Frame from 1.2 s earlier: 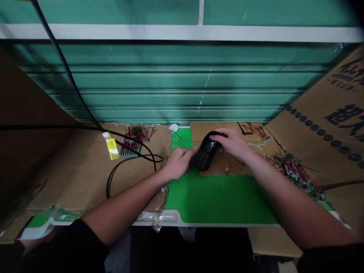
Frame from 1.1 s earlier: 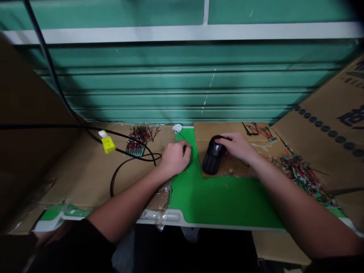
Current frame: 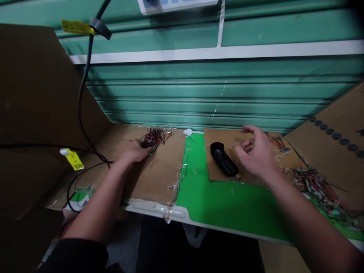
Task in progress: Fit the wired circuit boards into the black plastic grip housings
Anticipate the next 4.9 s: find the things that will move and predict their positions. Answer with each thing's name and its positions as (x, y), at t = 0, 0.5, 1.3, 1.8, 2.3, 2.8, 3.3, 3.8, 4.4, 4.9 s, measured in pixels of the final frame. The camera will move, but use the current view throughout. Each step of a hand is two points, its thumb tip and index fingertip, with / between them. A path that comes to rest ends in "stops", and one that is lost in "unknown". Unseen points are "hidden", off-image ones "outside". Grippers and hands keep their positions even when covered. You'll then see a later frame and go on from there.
large panel of wired circuit boards: (152, 140) (164, 132) (207, 139) (172, 125) (165, 137) (163, 138) stops
small strip of wired circuit boards: (280, 145) (280, 145) (280, 145) (276, 137) (278, 138) (252, 130) (208, 143) (211, 147) stops
black cable with yellow tags: (108, 162) (122, 154) (146, 150) stops
left hand: (155, 147)/(141, 148) (171, 138)/(164, 135) (212, 150)/(207, 149) (167, 130)/(165, 129) (159, 137)/(152, 137) (179, 131)/(177, 131) (213, 152)/(206, 150) (212, 153)/(206, 150) (215, 159)/(208, 151) (215, 161)/(208, 153)
right hand: (235, 144)/(240, 129) (220, 159)/(217, 158) (211, 151)/(212, 155) (270, 139)/(279, 138) (284, 143)/(295, 145) (255, 128)/(254, 132) (213, 146)/(213, 146) (215, 151)/(214, 156) (215, 155)/(216, 161) (214, 157)/(216, 161)

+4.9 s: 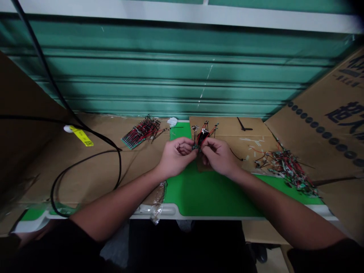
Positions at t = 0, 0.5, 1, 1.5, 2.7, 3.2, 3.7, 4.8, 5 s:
small strip of wired circuit boards: (196, 143) (184, 131) (181, 136) (177, 133) stops
single wired circuit board: hidden (205, 147) (206, 145) (202, 147) (196, 148) (199, 147) (195, 148) (198, 148) (196, 146)
left hand: (203, 154)/(195, 146) (191, 139)/(183, 137) (188, 145)/(185, 141) (203, 149)/(201, 147) (197, 144)/(193, 149) (196, 142)/(193, 144) (197, 140)/(193, 144) (201, 147)/(198, 147) (201, 145)/(197, 147)
right hand: (202, 149)/(204, 154) (204, 156)/(207, 161) (204, 152)/(207, 156) (200, 154)/(205, 160) (202, 156)/(204, 159) (203, 145)/(206, 151) (197, 153)/(198, 146) (194, 157)/(199, 151) (196, 153)/(198, 150)

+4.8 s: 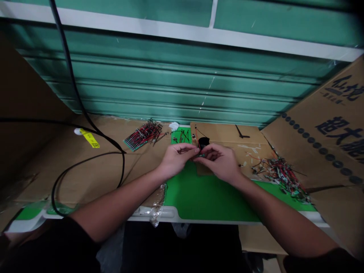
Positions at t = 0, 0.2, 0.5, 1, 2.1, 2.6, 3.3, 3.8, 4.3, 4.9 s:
black plastic grip housing: (204, 143) (204, 143) (204, 143) (204, 143) (199, 151) (198, 154) stops
single wired circuit board: (199, 152) (197, 150) (198, 151) (210, 143) (205, 145) (204, 149) (202, 147) (203, 149) stops
left hand: (203, 151)/(199, 151) (202, 149)/(198, 151) (202, 149)/(196, 151) (199, 147)/(195, 149) (199, 154)/(194, 149) (201, 157)/(198, 149) (203, 161)/(198, 147) (205, 163)/(198, 148) stops
right hand: (195, 160)/(200, 155) (197, 156)/(199, 154) (199, 154)/(201, 154) (212, 141)/(214, 142) (206, 146)/(209, 149) (202, 152)/(202, 151) (203, 149)/(205, 151) (203, 151)/(203, 152) stops

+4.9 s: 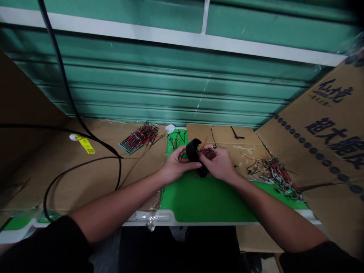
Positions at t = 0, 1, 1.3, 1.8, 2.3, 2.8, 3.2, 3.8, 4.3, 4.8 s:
black plastic grip housing: (196, 157) (191, 161) (191, 161) (192, 161) (192, 161) (192, 163) (192, 162) (190, 163) (189, 158) (193, 167)
single wired circuit board: (201, 152) (196, 155) (197, 155) (197, 155) (196, 156) (197, 157) (197, 157) (197, 155) (193, 151) (198, 160)
left hand: (201, 166)/(195, 149) (197, 157)/(194, 152) (196, 157)/(194, 151) (197, 157)/(193, 153) (196, 157)/(193, 155) (197, 159)/(194, 154) (197, 159)/(194, 155) (198, 155)/(193, 155) (195, 153)/(190, 152) (202, 164)/(197, 155)
right hand: (198, 153)/(199, 155) (196, 156)/(198, 154) (194, 157)/(196, 156) (194, 158)/(197, 157) (194, 158)/(196, 156) (195, 157)/(198, 158) (195, 159)/(197, 158) (194, 158)/(195, 164) (205, 153)/(208, 146) (211, 157)/(203, 148)

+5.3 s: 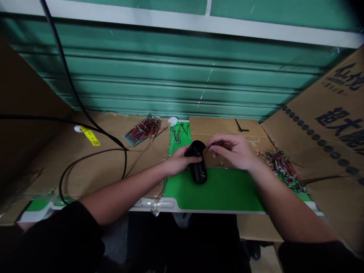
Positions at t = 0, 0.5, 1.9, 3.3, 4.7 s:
black plastic grip housing: (197, 162) (199, 163) (201, 163) (197, 160) (215, 135)
single wired circuit board: (203, 152) (204, 150) (206, 153) (200, 150) (221, 132)
left hand: (204, 160)/(201, 151) (203, 163)/(203, 152) (205, 158)/(205, 151) (199, 152)/(200, 153) (187, 144)/(187, 143)
right hand: (211, 148)/(206, 146) (206, 149)/(203, 148) (204, 148)/(206, 146) (207, 147)/(198, 146) (225, 129)/(226, 126)

